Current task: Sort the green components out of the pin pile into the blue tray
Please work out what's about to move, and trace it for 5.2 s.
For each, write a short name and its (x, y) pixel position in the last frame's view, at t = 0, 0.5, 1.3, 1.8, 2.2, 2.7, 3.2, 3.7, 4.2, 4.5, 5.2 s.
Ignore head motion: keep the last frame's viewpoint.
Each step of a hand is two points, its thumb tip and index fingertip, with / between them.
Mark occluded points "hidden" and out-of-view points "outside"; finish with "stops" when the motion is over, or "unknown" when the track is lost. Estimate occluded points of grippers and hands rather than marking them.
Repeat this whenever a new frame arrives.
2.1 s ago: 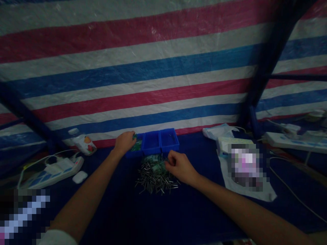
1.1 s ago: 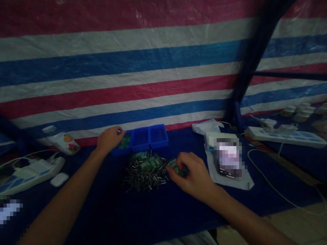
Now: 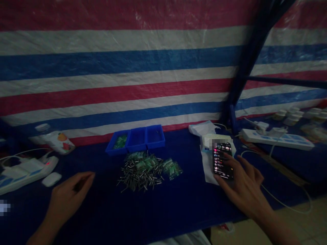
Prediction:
left hand: (91, 177)/(93, 176) (92, 180)/(94, 178) (93, 180)/(94, 180) (92, 180)/(93, 180) (86, 180)/(86, 180) (84, 182)/(84, 180) stops
right hand: (216, 175)/(222, 163) (242, 172)/(256, 189) unknown

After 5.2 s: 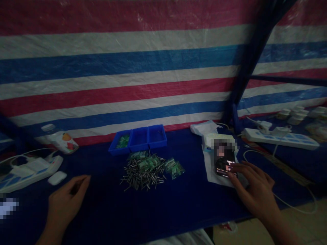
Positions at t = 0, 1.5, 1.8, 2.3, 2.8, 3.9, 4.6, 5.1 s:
small bag of green components: (149, 163) (149, 163) (149, 163) (149, 163) (149, 163) (149, 163) (145, 164) (145, 157)
left hand: (88, 180)/(88, 179) (88, 179)/(88, 179) (88, 179)/(88, 179) (89, 179)/(88, 179) (88, 180)/(87, 179) (126, 158)/(128, 156) (147, 169)/(147, 165) (144, 159)/(145, 160)
right hand: (229, 174)/(228, 170) (228, 175)/(228, 170) (228, 173)/(229, 164) (234, 174)/(236, 158) (225, 175)/(223, 166) (175, 162)/(170, 161) (150, 166)/(148, 164) (146, 158)/(144, 155)

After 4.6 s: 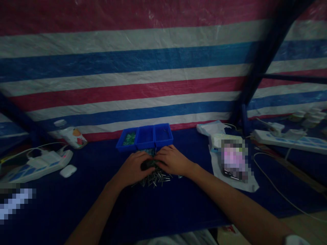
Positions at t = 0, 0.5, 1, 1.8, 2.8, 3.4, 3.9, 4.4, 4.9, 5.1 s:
small bag of green components: (151, 162) (152, 154) (151, 155) (151, 154) (152, 154) (152, 155) (152, 155) (123, 124) (130, 136) hidden
left hand: (153, 166)/(153, 162) (150, 156)/(151, 158) (151, 157)/(149, 161) (152, 157)/(150, 159) (151, 156)/(151, 157) (151, 156)/(151, 156) (149, 154)/(150, 156) (120, 124)/(122, 123) (131, 131)/(130, 130) (136, 129)/(133, 130)
right hand: (156, 164)/(154, 162) (153, 156)/(151, 153) (153, 158)/(155, 160) (154, 155)/(156, 159) (153, 157)/(153, 158) (153, 157)/(154, 159) (154, 156)/(156, 158) (170, 139)/(167, 145) (161, 150)/(156, 148) (161, 157)/(152, 149)

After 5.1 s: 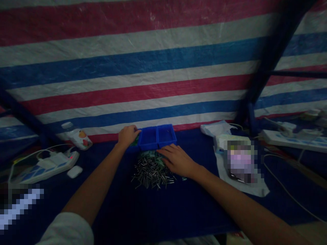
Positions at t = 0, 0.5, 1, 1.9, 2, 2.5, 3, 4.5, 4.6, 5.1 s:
small bag of green components: hidden (165, 164) (155, 153) (157, 151) (158, 151) (140, 140) (132, 140) stops
left hand: (139, 130)/(136, 131) (135, 130)/(134, 133) (154, 153)/(154, 148) (158, 153)/(157, 157) (158, 155)/(158, 156) (142, 144)/(142, 145) (132, 144)/(135, 140) (152, 151)/(154, 152) (153, 152)/(155, 154) (155, 154)/(157, 154)
right hand: (164, 159)/(155, 151) (165, 169)/(157, 161) (162, 154)/(157, 153) (161, 152)/(161, 151) (162, 152)/(160, 151) (161, 154)/(157, 146) (162, 167)/(158, 162) (166, 164)/(162, 164) (165, 164)/(161, 163) (163, 150)/(161, 143)

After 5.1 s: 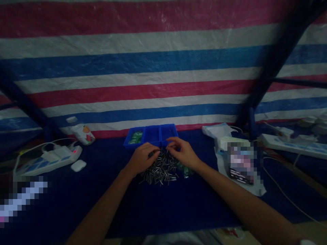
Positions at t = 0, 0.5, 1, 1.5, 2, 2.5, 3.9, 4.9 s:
right hand: (167, 148)/(164, 141) (169, 142)/(169, 148) (167, 151)/(166, 147) (168, 160)/(165, 159) (170, 156)/(167, 155) (171, 153)/(164, 150) (164, 158)/(157, 155) (168, 148)/(164, 147)

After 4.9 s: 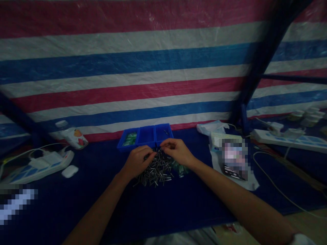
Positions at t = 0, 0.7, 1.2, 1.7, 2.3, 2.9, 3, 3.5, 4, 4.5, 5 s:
small bag of green components: hidden hidden hidden (173, 161) (168, 154) (158, 151) (158, 151) (157, 151) (158, 149) (156, 151) (143, 140)
metal pin: (160, 148) (167, 136) (164, 133) stops
left hand: (155, 152)/(153, 158) (155, 153)/(153, 158) (152, 155)/(153, 152) (152, 154)/(152, 152) (158, 157)/(159, 154) (156, 152)/(154, 156) (156, 151)/(154, 155) (156, 152)/(155, 154) (157, 152)/(154, 156) (158, 153)/(157, 156) (143, 142)/(143, 144)
right hand: (162, 149)/(158, 147) (169, 138)/(167, 140) (171, 155)/(172, 154) (178, 166)/(175, 157) (172, 154)/(170, 154) (160, 153)/(163, 156) (160, 153)/(164, 157) (160, 152)/(166, 157) (159, 152)/(166, 157) (158, 154)/(160, 156) (160, 154)/(161, 154)

